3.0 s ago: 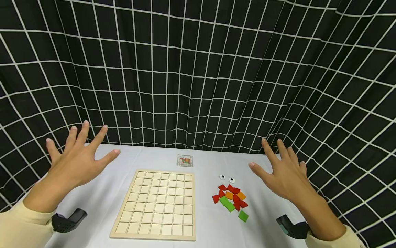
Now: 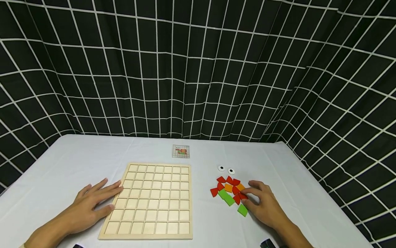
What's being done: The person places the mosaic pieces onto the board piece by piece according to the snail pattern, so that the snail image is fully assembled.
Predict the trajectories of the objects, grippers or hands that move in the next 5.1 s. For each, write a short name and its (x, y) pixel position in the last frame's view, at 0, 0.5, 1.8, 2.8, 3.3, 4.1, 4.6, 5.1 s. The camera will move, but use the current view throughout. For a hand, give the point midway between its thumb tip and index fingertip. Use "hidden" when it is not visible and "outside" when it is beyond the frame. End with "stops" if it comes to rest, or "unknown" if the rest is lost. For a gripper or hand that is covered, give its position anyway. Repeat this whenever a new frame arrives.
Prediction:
red quarter-circle mosaic piece: (243, 196) (243, 197) (230, 185) (185, 174) (177, 176) (175, 184) stops
right hand: (245, 197) (244, 198) (230, 186) (185, 175) (177, 177) (175, 185) stops

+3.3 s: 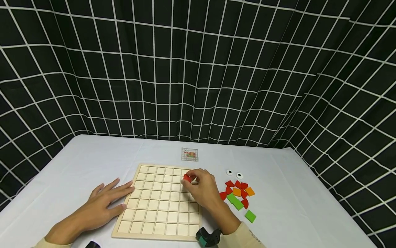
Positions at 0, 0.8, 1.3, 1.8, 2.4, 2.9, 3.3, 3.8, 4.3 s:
red quarter-circle mosaic piece: (187, 178) (184, 186) stops
right hand: (187, 179) (185, 187) (185, 187) (185, 186) (202, 177) (235, 179) (249, 188) (248, 201) (247, 204)

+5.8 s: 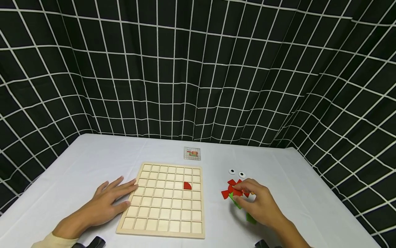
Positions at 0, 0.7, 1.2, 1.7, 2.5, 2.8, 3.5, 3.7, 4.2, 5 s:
red quarter-circle mosaic piece: (238, 193) (204, 187) (191, 185) (187, 191) (186, 193) stops
right hand: (237, 194) (204, 190) (191, 187) (188, 192) (187, 194) (187, 194) (188, 192) (192, 187) (213, 180) (254, 173)

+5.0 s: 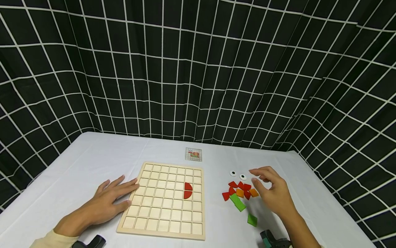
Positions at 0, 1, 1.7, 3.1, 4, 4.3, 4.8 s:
orange square mosaic piece: (254, 193) (254, 193) (255, 192) (247, 181) (221, 175) (210, 172) (190, 170)
right hand: (255, 175) (257, 187) (258, 192) (250, 181) (223, 176) (212, 174) (192, 171)

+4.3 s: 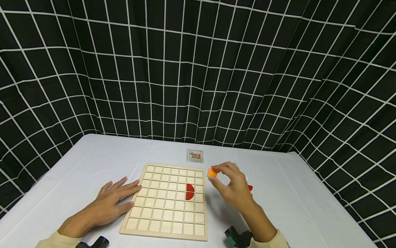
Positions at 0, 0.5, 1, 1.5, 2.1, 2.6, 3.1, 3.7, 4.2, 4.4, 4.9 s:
orange square mosaic piece: (212, 173) (192, 170) (183, 177) (181, 184) stops
right hand: (214, 175) (194, 172) (185, 178) (184, 184) (183, 186) (185, 180) (202, 168) (237, 172) (253, 176) (251, 179) (248, 192)

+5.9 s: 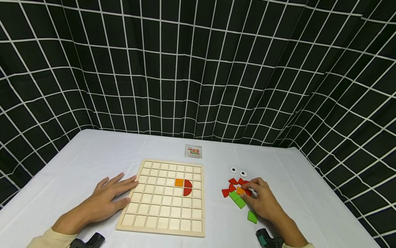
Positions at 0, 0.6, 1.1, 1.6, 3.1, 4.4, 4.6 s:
orange square mosaic piece: (240, 191) (243, 183) (231, 179) (211, 178) (177, 188) (177, 192) (177, 192)
right hand: (244, 192) (247, 185) (236, 181) (216, 180) (182, 189) (182, 192) (183, 189)

